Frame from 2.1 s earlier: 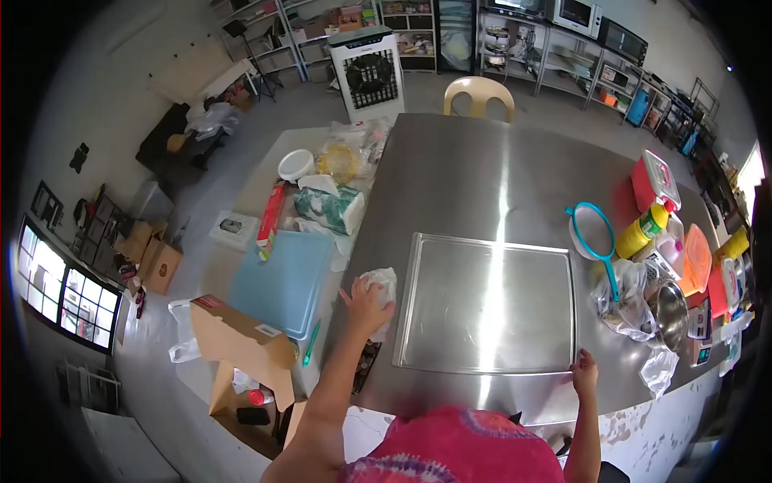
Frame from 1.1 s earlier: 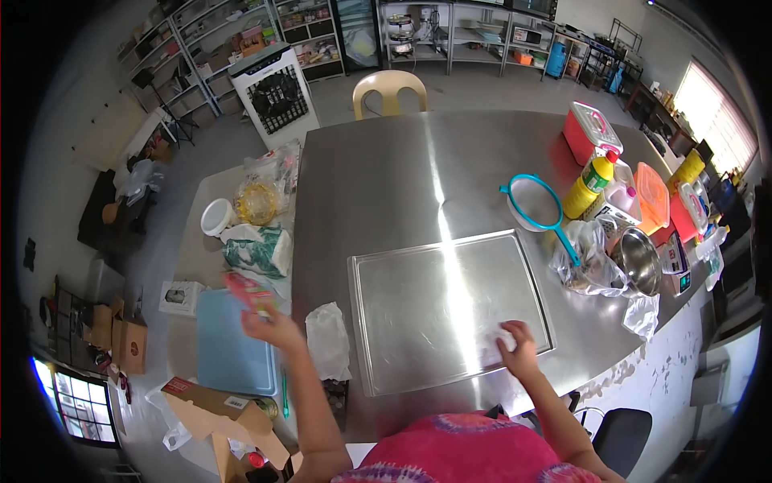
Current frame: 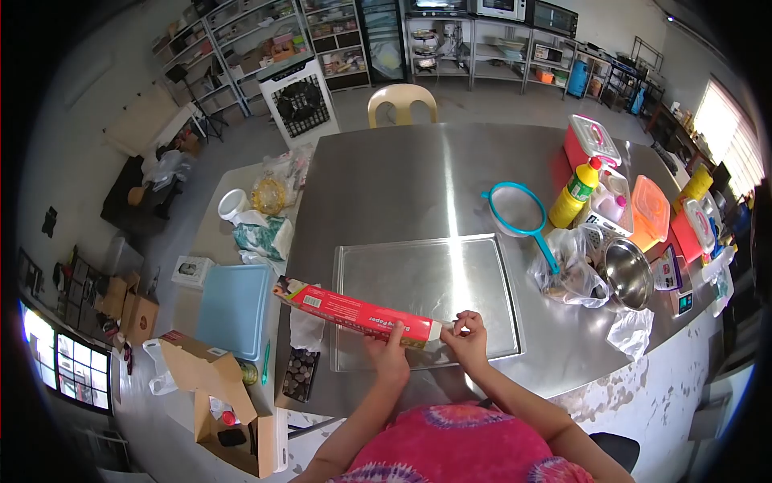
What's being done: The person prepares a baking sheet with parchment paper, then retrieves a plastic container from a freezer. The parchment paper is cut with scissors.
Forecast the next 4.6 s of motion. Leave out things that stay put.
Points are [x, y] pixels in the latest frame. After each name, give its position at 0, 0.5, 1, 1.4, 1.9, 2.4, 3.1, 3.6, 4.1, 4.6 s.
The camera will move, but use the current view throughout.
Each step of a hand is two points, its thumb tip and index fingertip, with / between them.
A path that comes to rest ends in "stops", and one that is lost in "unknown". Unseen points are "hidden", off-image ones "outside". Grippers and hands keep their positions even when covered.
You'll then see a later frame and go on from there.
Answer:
red baking paper box: [357, 314] [346, 329] [325, 324] [331, 324] [325, 304] [280, 274] [283, 297] stops
parchment paper roll: hidden hidden hidden hidden [416, 343] [426, 328] [415, 316] [353, 340] [382, 341] [356, 347]
left hand: [399, 323]/[383, 315] [390, 333]/[373, 328] [380, 344]/[354, 331] [375, 340]/[355, 328] [362, 314]/[344, 305] [302, 278]/[297, 276] [342, 327]/[330, 313] [363, 338]/[353, 333] [394, 347]/[381, 331] [373, 353]/[367, 339]
right hand: [439, 331]/[453, 330] [430, 336]/[427, 330] [406, 351]/[407, 346] [408, 348]/[413, 344] [435, 344]/[432, 328] [499, 344]/[494, 334] [477, 343]/[478, 334] [457, 370]/[455, 371] [402, 358]/[405, 353] [447, 316]/[447, 321]

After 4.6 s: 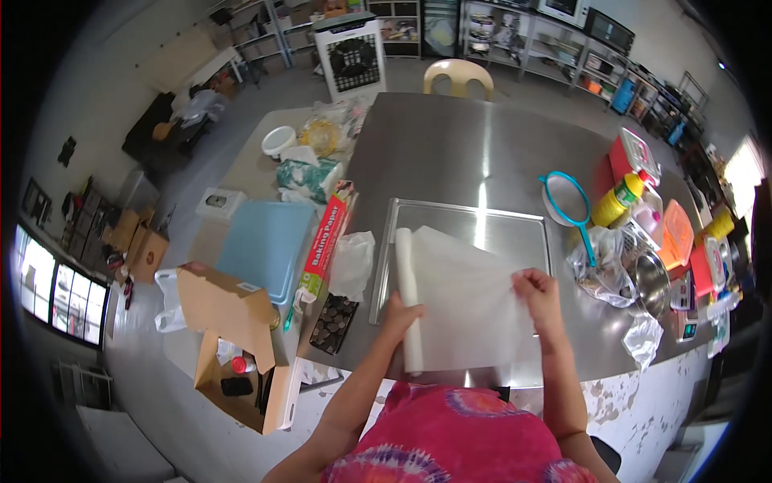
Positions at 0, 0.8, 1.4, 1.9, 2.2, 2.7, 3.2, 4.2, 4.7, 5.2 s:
parchment paper roll: [409, 299] [430, 271] [449, 305] [483, 269] [541, 266] [653, 281] [687, 302] [646, 364] [584, 377] [500, 355]
yellow-handled scissors: hidden hidden hidden hidden hidden [713, 300] [713, 300] [697, 319] [698, 351] [602, 325]
left hand: [419, 310]/[412, 295] [418, 285]/[416, 275] [466, 323]/[447, 311] [516, 293]/[493, 277] [565, 285]/[540, 270] [663, 288]/[641, 282] [688, 303]/[670, 301] [657, 357]/[634, 346] [598, 384]/[574, 337] [517, 375]/[499, 332]
right hand: [515, 278]/[512, 283] [569, 308]/[567, 309] [627, 351]/[626, 348] [673, 377]/[672, 377] [692, 335]/[694, 332] [700, 300]/[702, 294] [701, 290]/[704, 289] [699, 319]/[698, 324] [697, 347]/[702, 341] [589, 333]/[596, 311]

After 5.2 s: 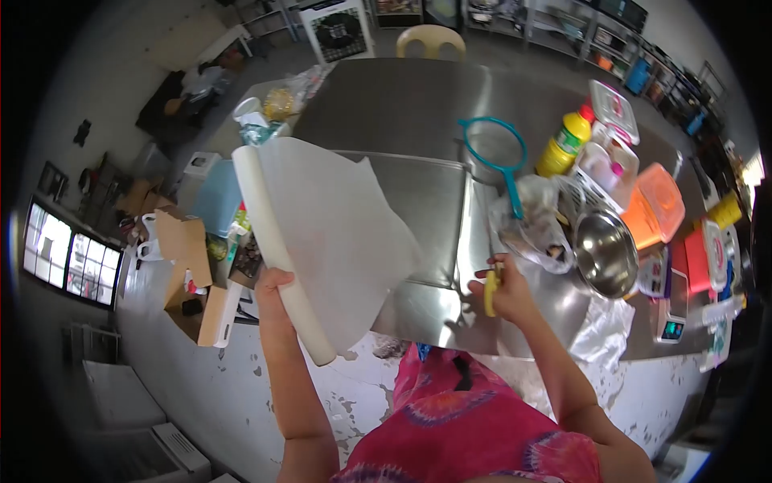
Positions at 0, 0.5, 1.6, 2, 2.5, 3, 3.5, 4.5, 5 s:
parchment paper roll: [277, 256] [256, 217] [300, 198] [303, 193] [294, 195] [299, 191] [306, 195] [303, 201] [301, 206]
yellow-handled scissors: [491, 280] [411, 202] [459, 238] [465, 240] [445, 231] [334, 287] [307, 260] [302, 252] [299, 252]
left hand: [284, 278]/[294, 241] [257, 230]/[267, 218] [305, 201]/[300, 192] [306, 198]/[299, 190] [297, 195]/[298, 195] [304, 186]/[310, 188] [310, 186]/[312, 188] [308, 192]/[311, 195] [305, 195]/[310, 200]
right hand: [470, 287]/[491, 263] [417, 224]/[424, 209] [456, 238]/[472, 233] [456, 241]/[477, 239] [430, 238]/[454, 229] [319, 290]/[323, 297] [296, 261]/[304, 277] [293, 251]/[302, 266] [289, 252]/[300, 264]

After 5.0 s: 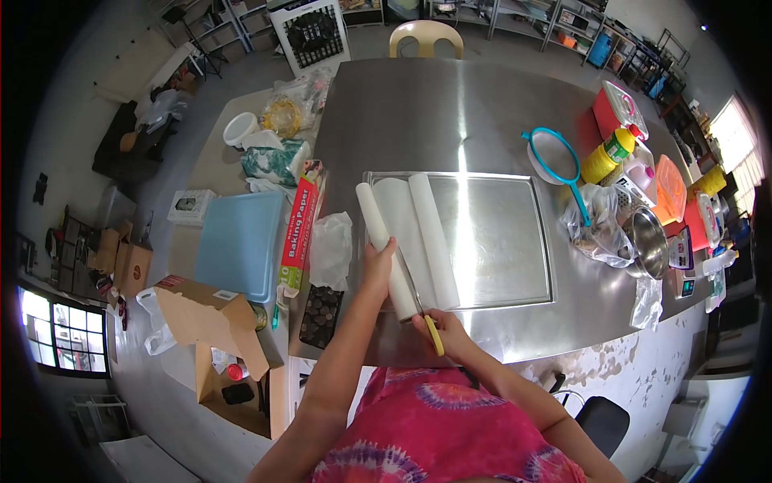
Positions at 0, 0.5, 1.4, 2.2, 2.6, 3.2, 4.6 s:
parchment paper roll: [385, 251] [390, 254] [397, 265] [378, 268] [394, 256] [374, 225] [344, 235]
cut parchment sheet: hidden hidden hidden [423, 249] [426, 247] [458, 237] [456, 240]
yellow-handled scissors: [423, 314] [424, 308] [419, 270] [402, 243] [441, 244] [528, 231] [503, 256]
left hand: [393, 237]/[389, 240] [399, 242]/[395, 247] [403, 254]/[400, 257] [382, 254]/[385, 260] [415, 277]/[388, 258] [380, 248]/[364, 225] [347, 250]/[336, 244]
right hand: [413, 317]/[416, 324] [414, 308]/[420, 323] [408, 271]/[414, 290] [389, 241]/[399, 261] [423, 252]/[430, 249] [531, 252]/[537, 245] [374, 282]/[375, 258]

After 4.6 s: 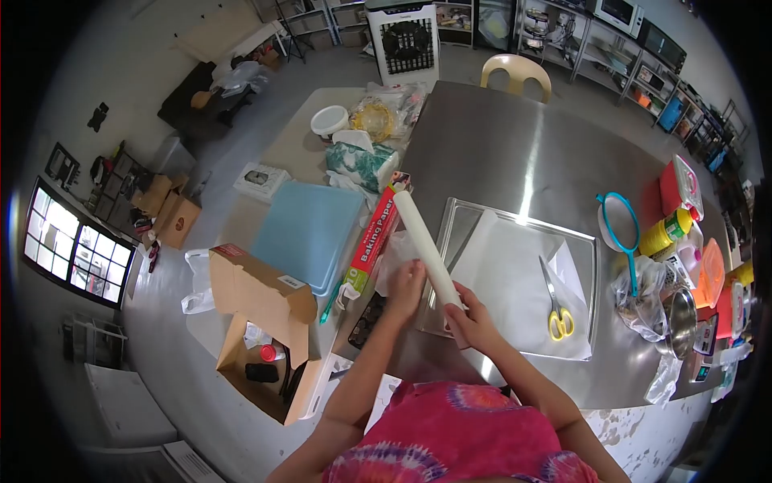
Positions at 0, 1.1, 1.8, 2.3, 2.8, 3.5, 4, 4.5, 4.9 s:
red baking paper box: [375, 235] [394, 202] [324, 228] [315, 240] [316, 232] stops
parchment paper roll: [429, 256] [469, 306] [361, 278] hidden hidden hidden hidden hidden hidden
left hand: [424, 270]/[412, 261] [431, 236]/[400, 229] [337, 244]/[329, 238] [355, 294]/[329, 275] [414, 482]/[417, 467] [184, 471]/[172, 459] [119, 372]/[113, 362] [111, 284]/[111, 273] [128, 219]/[130, 208]
right hand: [448, 307]/[451, 285] [483, 339]/[489, 309] [467, 353]/[480, 324] [485, 395]/[478, 391] [407, 481]/[396, 474] [187, 467]/[165, 448] [123, 371]/[116, 353] [114, 288]/[114, 272] [129, 219]/[132, 204]

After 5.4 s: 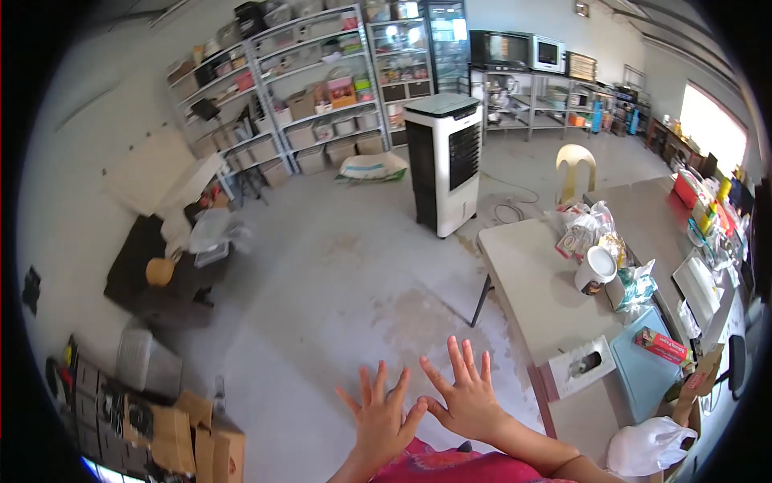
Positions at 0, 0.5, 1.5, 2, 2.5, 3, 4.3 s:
left hand: [422, 405]/[404, 374] [417, 214]/[416, 193] [492, 118]/[495, 115] [537, 112]/[539, 110] [540, 102]/[540, 102] [538, 86]/[537, 85] [501, 77]/[497, 77]
right hand: [422, 403]/[425, 362] [414, 212]/[423, 191] [492, 123]/[501, 120] [537, 112]/[543, 110] [548, 98]/[550, 96] [539, 83]/[539, 82] [499, 69]/[500, 70]

